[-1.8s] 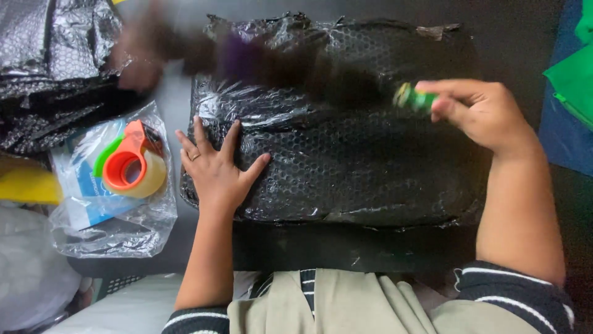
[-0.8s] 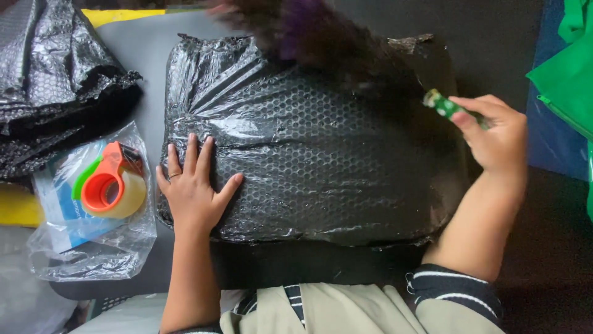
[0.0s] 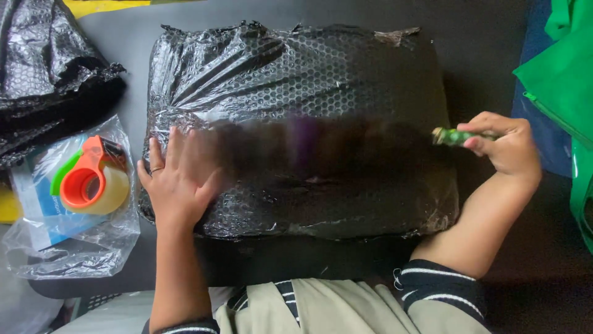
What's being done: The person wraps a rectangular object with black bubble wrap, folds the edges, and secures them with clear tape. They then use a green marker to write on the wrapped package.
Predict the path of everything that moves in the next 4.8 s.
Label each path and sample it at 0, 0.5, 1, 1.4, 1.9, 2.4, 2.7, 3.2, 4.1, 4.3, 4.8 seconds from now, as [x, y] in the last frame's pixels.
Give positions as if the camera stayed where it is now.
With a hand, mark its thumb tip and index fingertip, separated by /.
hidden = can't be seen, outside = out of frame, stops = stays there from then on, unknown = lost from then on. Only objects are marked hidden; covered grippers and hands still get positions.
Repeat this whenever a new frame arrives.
black bubble-wrapped rectangular package: [296, 132] [296, 132] [296, 132] [296, 132] [296, 132] [296, 132] [296, 132] [296, 132] [306, 126] [308, 96] [296, 122]
feather duster with green handle: [338, 141] [355, 78] [392, 46] [422, 72] [400, 134] [395, 178] [467, 50] [452, 77] stops
left hand: [222, 170]/[193, 133] [215, 175]/[194, 134] [223, 171]/[194, 135] [223, 171]/[194, 135] [223, 171]/[194, 134] [222, 173]/[193, 137] [223, 172]/[193, 136] [132, 196]/[128, 170] [143, 191]/[130, 173] [138, 168]/[143, 157] [160, 163]/[134, 140]
right hand: [465, 139]/[464, 125] [473, 129]/[473, 117] [477, 113]/[482, 107] [517, 131]/[517, 128] [507, 144]/[504, 140] [506, 163]/[500, 155] [516, 126]/[516, 132] [488, 157]/[485, 135] [467, 198]/[482, 189] [450, 185]/[459, 178] [438, 158]/[446, 166]

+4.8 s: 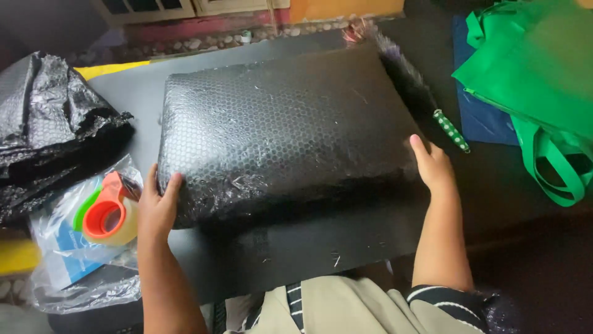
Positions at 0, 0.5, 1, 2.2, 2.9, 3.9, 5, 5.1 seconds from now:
feather duster with green handle: [408, 76] [408, 76] [414, 47] [258, 117] [281, 73] [304, 131] [323, 83] [336, 142]
left hand: [180, 174]/[153, 161] [177, 180]/[157, 168] [126, 196]/[114, 199] [190, 169]/[191, 201] [202, 168]/[202, 184] [218, 170]/[209, 155] stops
right hand: [408, 137]/[417, 147] [442, 130]/[462, 119] [447, 125]/[444, 129] [354, 129]/[345, 113] [356, 116]/[351, 100] [409, 129]/[402, 116] [432, 107]/[423, 112] [433, 111]/[437, 123]

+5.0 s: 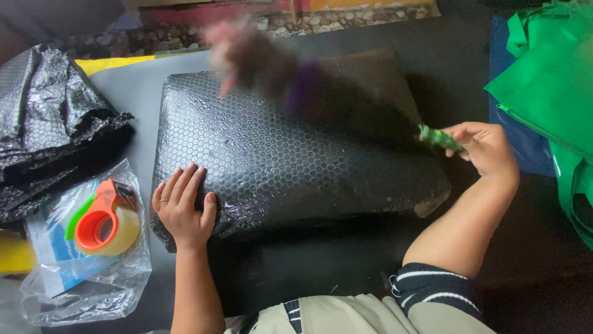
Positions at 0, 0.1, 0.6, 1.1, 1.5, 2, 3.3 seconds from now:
black bubble-wrapped rectangular package: [294, 144] [294, 144] [294, 144] [294, 144] [294, 144] [294, 144] outside
feather duster with green handle: [332, 97] [342, 161] [362, 88] [404, 51] [354, 144] [432, 64] [468, 103]
left hand: [209, 191]/[203, 170] [209, 192]/[203, 170] [209, 191]/[203, 169] [210, 190]/[203, 169] [210, 192]/[203, 170] [166, 198]/[144, 176] [536, 331]/[563, 270]
right hand: [455, 131]/[445, 134] [456, 132]/[459, 145] [477, 117]/[482, 140] [487, 109]/[486, 134] [464, 125]/[472, 141] [467, 123]/[471, 123] unknown

